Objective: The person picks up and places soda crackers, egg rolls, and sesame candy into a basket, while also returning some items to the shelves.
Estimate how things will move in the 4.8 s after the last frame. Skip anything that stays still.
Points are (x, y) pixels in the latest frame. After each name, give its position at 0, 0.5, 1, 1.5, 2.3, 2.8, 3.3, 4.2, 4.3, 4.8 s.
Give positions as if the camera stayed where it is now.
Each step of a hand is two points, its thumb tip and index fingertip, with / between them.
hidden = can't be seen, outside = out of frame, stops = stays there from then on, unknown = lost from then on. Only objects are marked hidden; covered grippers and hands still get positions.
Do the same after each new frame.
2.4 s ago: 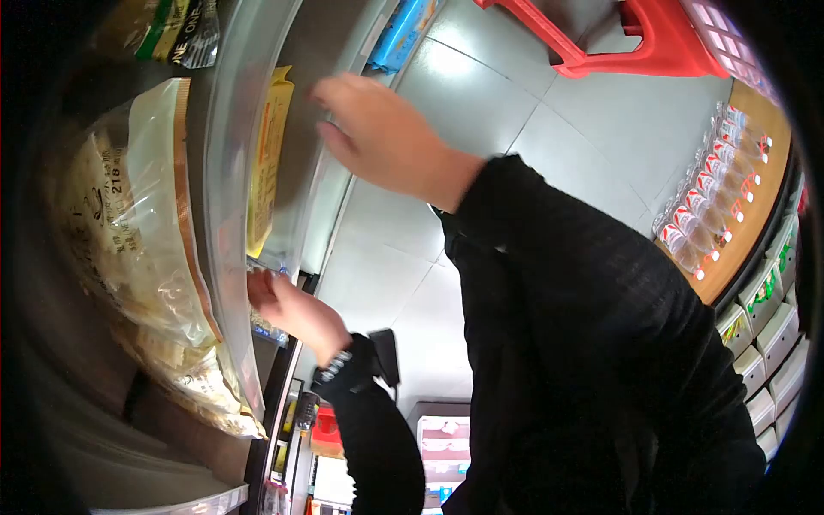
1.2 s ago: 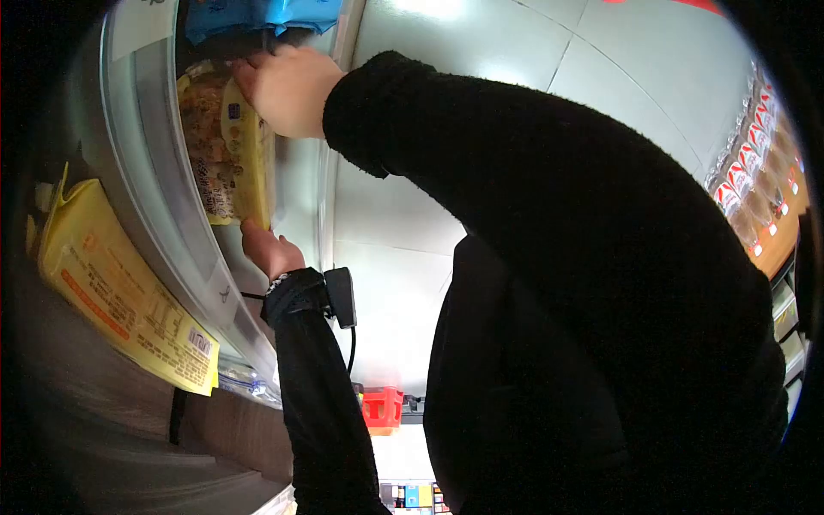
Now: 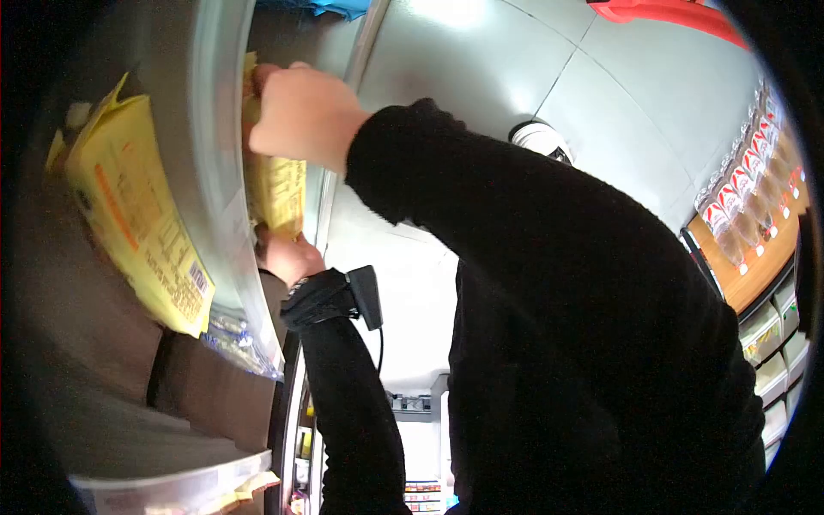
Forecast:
yellow bag of crackers with clear window: (274, 167) (426, 200) (468, 364) (207, 317) (176, 287) (170, 291) (153, 290) stops
left hand: (289, 219)/(269, 220) (390, 294)/(405, 282) (368, 419)/(364, 342) (254, 395)/(218, 364) (221, 364)/(191, 351) (233, 378)/(202, 361) (388, 408)/(380, 368) (477, 114)/(463, 99) (481, 92)/(467, 81) (359, 17)/(319, 27)
right hand: (259, 134)/(272, 93) (511, 205)/(524, 143) unknown

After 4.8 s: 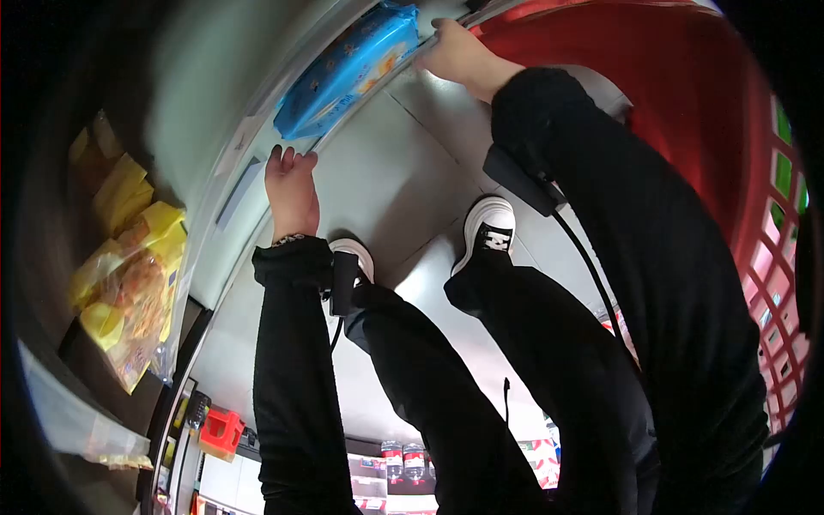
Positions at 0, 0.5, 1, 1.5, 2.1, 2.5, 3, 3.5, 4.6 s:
blue biscuit pack: (345, 71) (366, 90) (290, 52) (182, 22) (185, 21) (185, 21) (185, 21) (185, 21) hidden
blue biscuit pack: hidden hidden hidden hidden (339, 49) (321, 53) (322, 63) (409, 222) (249, 11)
left hand: (308, 157)/(284, 143) (330, 185)/(298, 144) (211, 257)/(150, 172) (130, 124)/(122, 100) (283, 178)/(270, 171) (279, 95)/(269, 103) (259, 100)/(260, 98) (335, 285)/(347, 267) (220, 237)/(165, 150)
right hand: (410, 56)/(430, 35) (446, 84)/(453, 36) unknown

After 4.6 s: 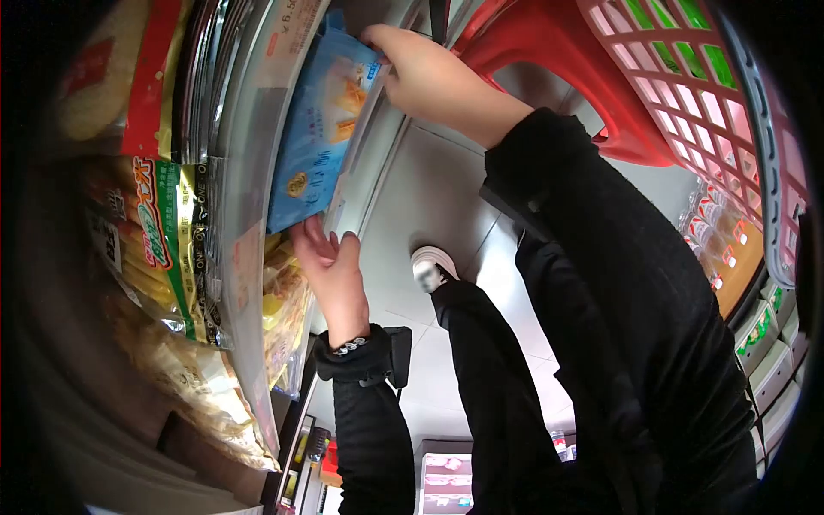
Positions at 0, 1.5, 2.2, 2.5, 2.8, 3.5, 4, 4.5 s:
white and green egg roll pack: hidden hidden hidden hidden hidden outside (363, 433) (331, 364)

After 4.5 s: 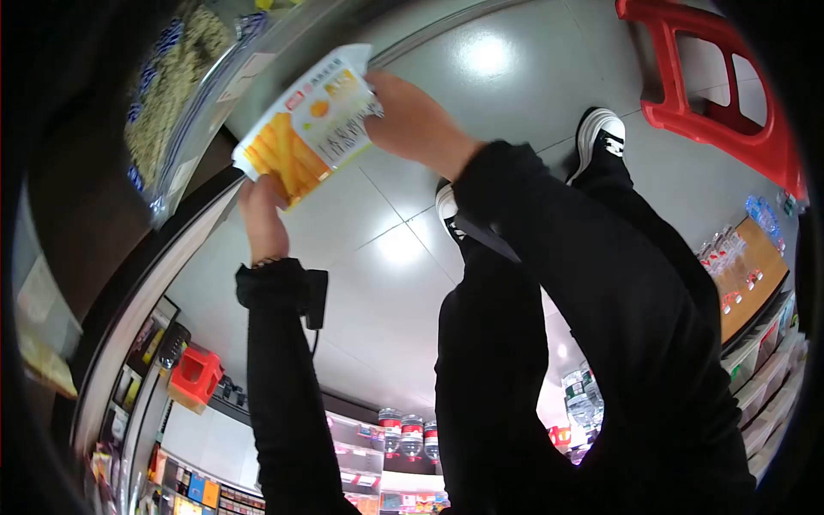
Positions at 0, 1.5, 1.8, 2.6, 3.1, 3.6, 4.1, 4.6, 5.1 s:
white and green egg roll pack: (306, 126) (260, 95) stops
white and green egg roll pack: hidden hidden hidden hidden hidden hidden hidden outside (329, 201)
left hand: (271, 181)/(278, 182) (411, 220)/(409, 203) (747, 236)/(736, 207) unknown
right hand: (372, 119)/(370, 88) (473, 209)/(456, 194) unknown

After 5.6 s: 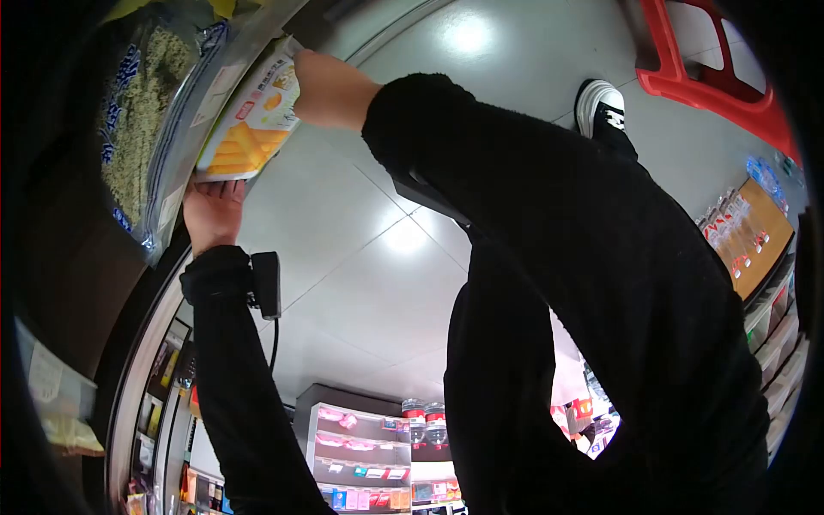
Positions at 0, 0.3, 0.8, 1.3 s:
left hand: (187, 169)/(208, 159) (182, 167)/(202, 157) (216, 189)/(232, 186) (518, 211)/(514, 186)
right hand: (307, 100)/(308, 76) (302, 99)/(302, 75) (359, 132)/(343, 104) (658, 220)/(633, 195)

